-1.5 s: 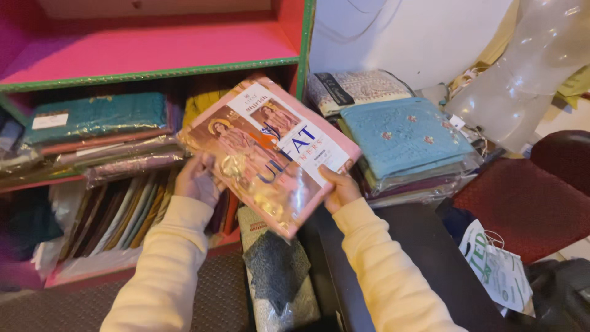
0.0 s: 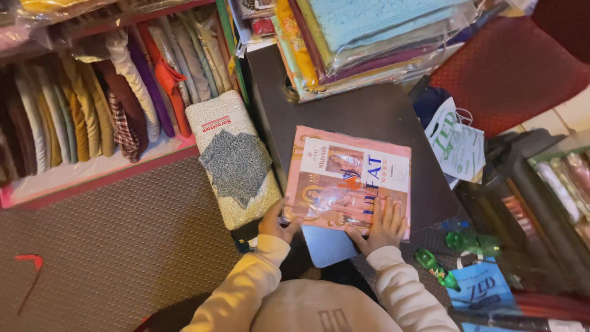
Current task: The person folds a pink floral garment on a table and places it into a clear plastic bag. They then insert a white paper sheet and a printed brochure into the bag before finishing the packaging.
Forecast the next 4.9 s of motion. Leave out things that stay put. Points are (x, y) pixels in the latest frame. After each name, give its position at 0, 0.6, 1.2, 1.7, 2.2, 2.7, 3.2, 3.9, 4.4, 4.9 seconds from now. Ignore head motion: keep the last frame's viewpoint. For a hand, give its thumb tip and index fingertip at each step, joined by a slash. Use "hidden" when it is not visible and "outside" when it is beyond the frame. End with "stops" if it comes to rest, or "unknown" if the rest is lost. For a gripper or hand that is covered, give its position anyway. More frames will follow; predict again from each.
pink floral garment: (348, 183) (346, 175) (372, 146) (362, 183) (362, 179) (363, 179) (364, 182) (361, 182) (357, 179) (353, 176)
clear plastic bag: (348, 183) (346, 175) (373, 149) (363, 183) (362, 179) (363, 179) (362, 182) (359, 182) (348, 180) (347, 177)
printed brochure: (350, 181) (350, 172) (375, 159) hidden hidden hidden hidden hidden hidden hidden
left hand: (302, 219)/(287, 196) (289, 192)/(270, 183) (295, 182)/(293, 173) (331, 215)/(316, 185) (330, 227)/(329, 226) (317, 207)/(318, 198) (306, 198)/(292, 211) (320, 178)/(303, 188) (263, 194)/(256, 176) (294, 186)/(293, 173)
right hand: (346, 232)/(377, 199) (393, 189)/(406, 166) (426, 176)/(434, 159) (417, 189)/(421, 173) (378, 204)/(385, 179) (378, 204)/(386, 179) (378, 205)/(386, 180) (377, 206)/(385, 180) (369, 208)/(383, 176) (401, 170)/(407, 157)

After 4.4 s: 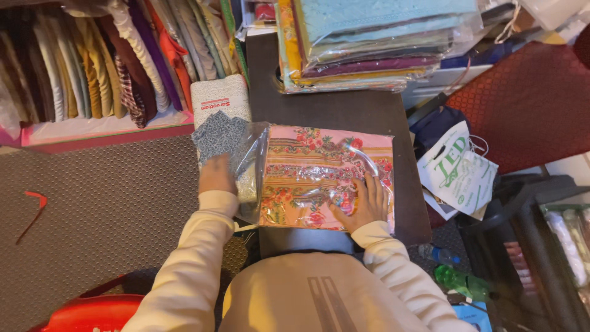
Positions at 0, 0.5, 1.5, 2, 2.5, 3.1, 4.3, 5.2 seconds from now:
pink floral garment: (327, 178) (328, 175) (331, 176) (330, 176) (305, 171) (232, 146) (306, 178) (304, 176)
clear plastic bag: (317, 177) (322, 175) (326, 176) (327, 176) (351, 172) (378, 165) (326, 127) (326, 127)
left hand: (230, 173)/(226, 154) (267, 173)/(270, 160) (291, 183)/(274, 172) (295, 181)/(289, 170) (268, 175)/(260, 161) (178, 154)/(175, 133) (259, 173)/(249, 159) (312, 216)/(312, 189)
right hand: (333, 210)/(354, 180) (379, 179)/(388, 166) (390, 176)/(393, 175) (392, 174)/(395, 175) (417, 174)/(419, 171) (456, 184)/(454, 182) (315, 195)/(324, 158) (298, 177)/(302, 170)

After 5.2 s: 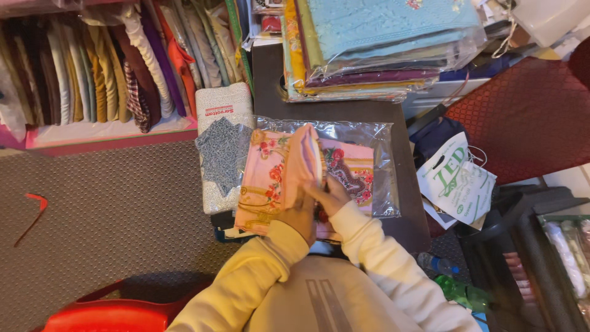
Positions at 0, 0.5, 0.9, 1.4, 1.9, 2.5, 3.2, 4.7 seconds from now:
pink floral garment: (304, 183) (345, 186) (369, 186) (340, 191) (341, 193) (342, 192) (340, 191) (309, 196)
left hand: (312, 222)/(312, 196) (264, 198)/(243, 181) (254, 209)/(241, 201) (308, 202)/(275, 193) (385, 243)/(385, 218) (351, 230)/(345, 206) (367, 215)/(370, 197) (190, 177)/(164, 179)
right hand: (298, 183)/(302, 177) (426, 195)/(428, 180) (489, 183)/(490, 167) (372, 204)/(376, 185) (413, 199)/(417, 199) (444, 188)/(450, 186) (407, 191)/(418, 186) (430, 189)/(434, 192)

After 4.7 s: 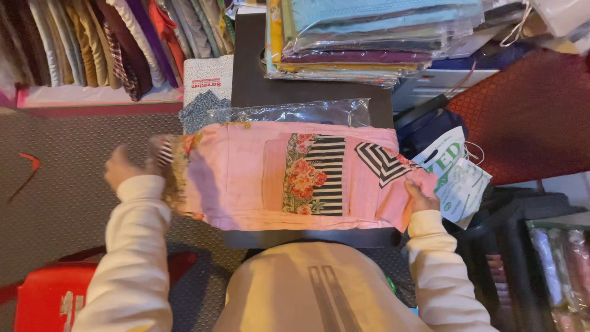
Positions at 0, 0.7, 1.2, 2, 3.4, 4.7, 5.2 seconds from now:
pink floral garment: (277, 177) (308, 217) stops
pink scarf with roses and black stripes: (304, 174) (323, 174) (326, 172) (303, 176) (302, 167) (307, 145) (307, 145)
left hand: (152, 147)/(125, 147) (322, 180)/(320, 165) (328, 183)/(322, 175) (121, 132)/(116, 132) (185, 138)/(184, 126) (282, 166)/(280, 166) (273, 204)/(269, 183)
right hand: (409, 181)/(413, 185) (347, 180)/(351, 170) (325, 185)/(323, 176) (458, 159)/(461, 156) (425, 132)/(419, 125) (335, 171)/(331, 145) (367, 195)/(365, 176)

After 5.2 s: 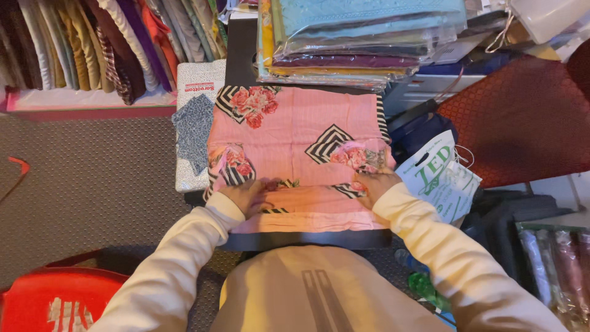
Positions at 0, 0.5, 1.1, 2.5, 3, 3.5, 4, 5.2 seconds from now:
pink scarf with roses and black stripes: (300, 149) (298, 151) (298, 159) (294, 177) (295, 137) (298, 139) (297, 173) (291, 181)
left hand: (265, 207)/(262, 187) (255, 212)/(253, 184) (257, 221)/(251, 215) (155, 185)/(157, 177) (175, 129)/(156, 100) (254, 183)/(259, 164) (191, 220)/(196, 196) (131, 223)/(137, 212)
right hand: (359, 198)/(357, 180) (354, 195)/(349, 163) (367, 225)/(368, 209) (437, 192)/(438, 191) (405, 125)/(413, 94) (349, 185)/(345, 157) (398, 212)/(391, 187) (431, 217)/(426, 207)

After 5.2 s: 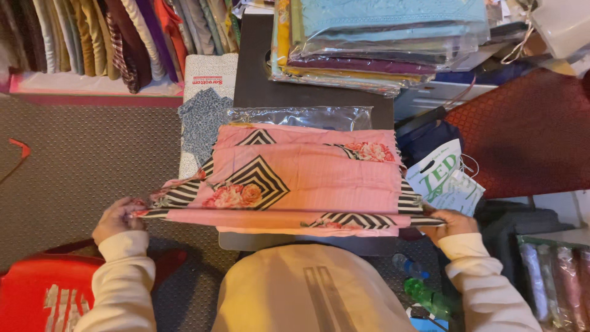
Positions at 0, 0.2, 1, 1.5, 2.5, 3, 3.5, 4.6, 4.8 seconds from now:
pink scarf with roses and black stripes: (297, 184) (300, 175) (306, 140) (287, 140) (305, 166) (311, 164) (320, 163) (314, 159) (315, 158)
left hand: (132, 218)/(139, 208) (120, 185)/(123, 184) (207, 156)/(214, 163) (173, 145)/(180, 147) (314, 222)/(314, 180) (313, 207)/(305, 167) (270, 167)/(243, 158) (300, 175)/(271, 166) (308, 176)/(302, 170)
right hand: (435, 229)/(430, 218) (451, 187)/(441, 187) (338, 181)/(336, 149) (376, 166)/(372, 140) (357, 149)/(337, 154) (346, 164)/(353, 154) (380, 172)/(407, 159) (312, 203)/(319, 166) (317, 193)/(319, 153)

